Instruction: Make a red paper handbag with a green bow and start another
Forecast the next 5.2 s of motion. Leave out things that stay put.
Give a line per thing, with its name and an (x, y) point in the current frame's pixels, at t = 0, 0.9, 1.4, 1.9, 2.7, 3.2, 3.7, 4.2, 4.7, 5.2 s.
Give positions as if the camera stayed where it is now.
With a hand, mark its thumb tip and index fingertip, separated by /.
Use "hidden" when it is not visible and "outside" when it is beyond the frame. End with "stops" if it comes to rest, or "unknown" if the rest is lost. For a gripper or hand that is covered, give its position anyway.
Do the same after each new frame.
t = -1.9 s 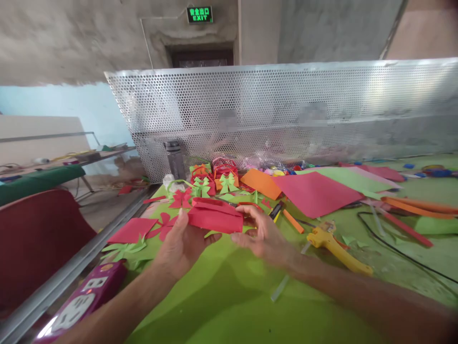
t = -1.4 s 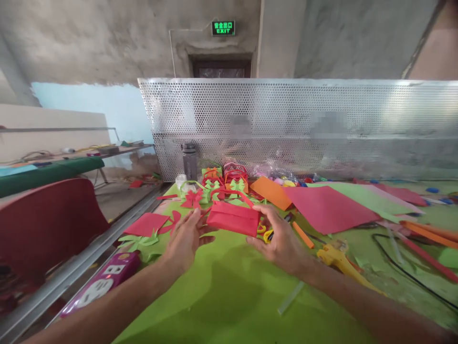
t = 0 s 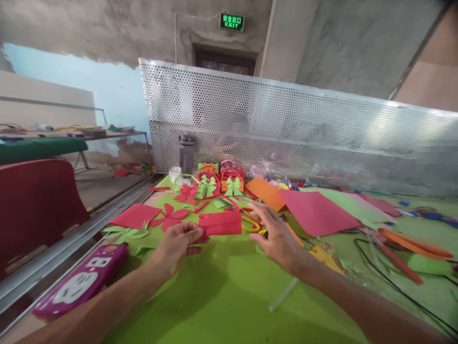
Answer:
red paper handbag: (220, 224) (234, 229) (235, 230) (236, 233) (237, 232) (231, 223) (236, 228) (242, 232) (242, 239) (238, 242)
left hand: (208, 230)/(200, 233) (221, 237)/(214, 239) (223, 237)/(215, 242) (224, 239)/(214, 244) (220, 239)/(213, 247) (216, 233)/(210, 239) (220, 236)/(214, 240) (215, 225)/(216, 229) (223, 243)/(230, 246) (219, 246)/(217, 257)
right hand: (253, 232)/(246, 207) (255, 233)/(257, 237) (255, 232)/(258, 236) (257, 236)/(260, 241) (258, 235)/(262, 241) (259, 228)/(260, 237) (261, 236)/(260, 246) (262, 241)/(263, 246) (256, 245)/(255, 248) (256, 245)/(252, 247)

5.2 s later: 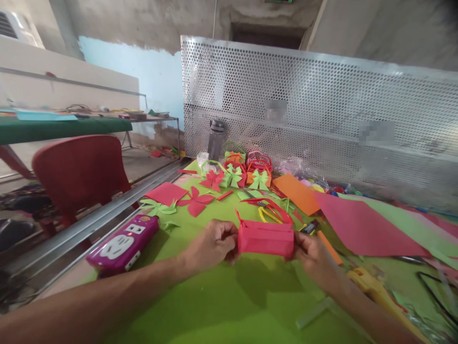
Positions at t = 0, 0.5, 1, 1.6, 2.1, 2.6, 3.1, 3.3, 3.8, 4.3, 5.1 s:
red paper handbag: (266, 239) (264, 234) (258, 248) (282, 285) (296, 284) (293, 263) (291, 245) (297, 256) (289, 237) (286, 235) (284, 224)
left hand: (245, 239)/(243, 250) (242, 221)/(244, 223) (242, 217)/(240, 225) (276, 238)/(261, 255) (312, 261)/(303, 275) (293, 244)/(280, 256) (286, 232)/(271, 243) (297, 246)/(291, 252) (279, 224)/(265, 235) (287, 248)/(291, 262) (270, 230)/(273, 243)
right hand: (284, 246)/(278, 248) (286, 245)/(276, 245) (279, 251)/(276, 252) (309, 225)/(286, 240) (304, 259)/(306, 273) unknown

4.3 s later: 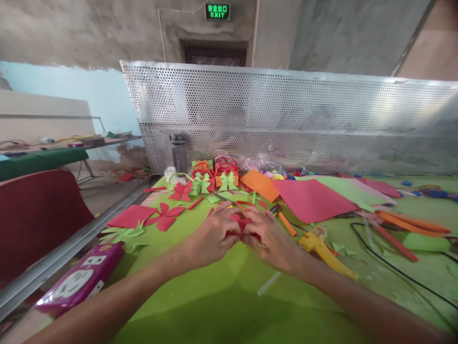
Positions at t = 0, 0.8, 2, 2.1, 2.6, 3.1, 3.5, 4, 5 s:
red paper handbag: (240, 225) (236, 216) (240, 220) (240, 219) (239, 218) (238, 221) (237, 219) (237, 220) (233, 229)
left hand: (241, 235)/(245, 246) (224, 224)/(228, 234) (230, 219)/(226, 214) (230, 218)/(226, 214) (230, 219)/(227, 212) (232, 227)/(228, 215) (229, 226)/(225, 213) (228, 225)/(224, 214) (224, 214)/(226, 217)

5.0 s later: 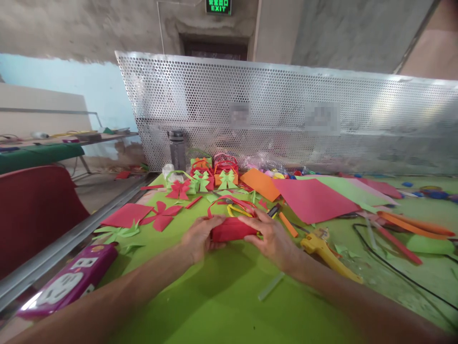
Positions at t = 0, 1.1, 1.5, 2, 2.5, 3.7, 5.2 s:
red paper handbag: (233, 229) (236, 226) (234, 228) (237, 227) (237, 226) (220, 217) (212, 219)
left hand: (223, 215)/(225, 217) (231, 222)/(228, 221) (230, 220)/(224, 218) (244, 244)/(248, 227) (238, 239)/(245, 218) (212, 223)/(225, 209) unknown
right hand: (248, 235)/(235, 217) (251, 225)/(248, 210) (244, 225)/(243, 210) (244, 223)/(244, 208) (252, 223)/(245, 212) (251, 221)/(248, 207) (258, 215)/(251, 197)

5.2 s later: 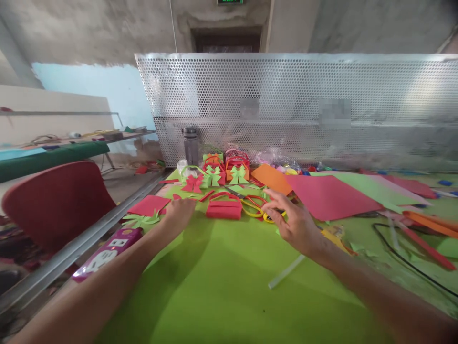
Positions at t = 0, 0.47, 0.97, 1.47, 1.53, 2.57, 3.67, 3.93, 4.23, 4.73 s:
green paper bow cutout: (142, 220) (142, 220) (142, 220) (142, 220) (142, 220) (142, 220) hidden hidden (147, 225) (187, 205)
red paper bow cutout: hidden hidden (173, 202) (178, 207) (177, 208) (184, 216) stops
right hand: (268, 208)/(262, 190) (266, 213)/(258, 196) (265, 214)/(257, 197) (260, 221)/(250, 208) (259, 222)/(249, 209) (256, 226)/(249, 216) (253, 231)/(243, 219) (248, 226)/(240, 215) (227, 224)/(216, 214) (218, 218)/(217, 206)

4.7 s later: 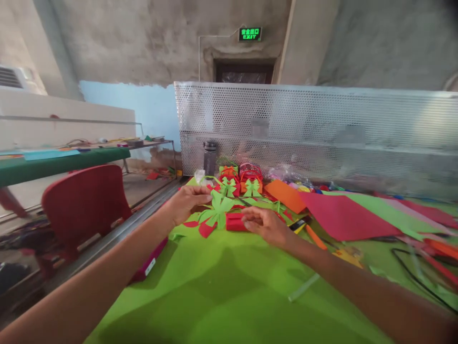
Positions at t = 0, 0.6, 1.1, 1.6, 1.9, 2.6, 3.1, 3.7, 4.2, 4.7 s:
green paper bow cutout: (218, 209) (268, 231) (269, 234) (272, 237) (270, 238) (267, 241) (263, 234) (234, 211) (206, 220) (206, 220)
green paper bow cutout: (219, 212) (264, 234) (267, 240) (271, 242) (270, 244) (268, 247) (270, 246) (278, 225) (265, 253) (274, 260)
left hand: (215, 199)/(210, 198) (253, 204)/(256, 217) (270, 244)/(269, 246) (270, 237)/(275, 250) (273, 240)/(276, 251) (273, 238)/(268, 251) (271, 238)/(268, 251) (228, 216)/(225, 223) (204, 214)/(201, 216) (264, 257)/(265, 264)
right hand: (242, 224)/(240, 214) (274, 223)/(275, 231) (275, 224)/(277, 226) (275, 224)/(275, 226) (273, 226)/(272, 227) (268, 232)/(269, 222) (266, 256)/(263, 227) (281, 221)/(284, 234) (269, 246)/(279, 254) (276, 230)/(271, 245)

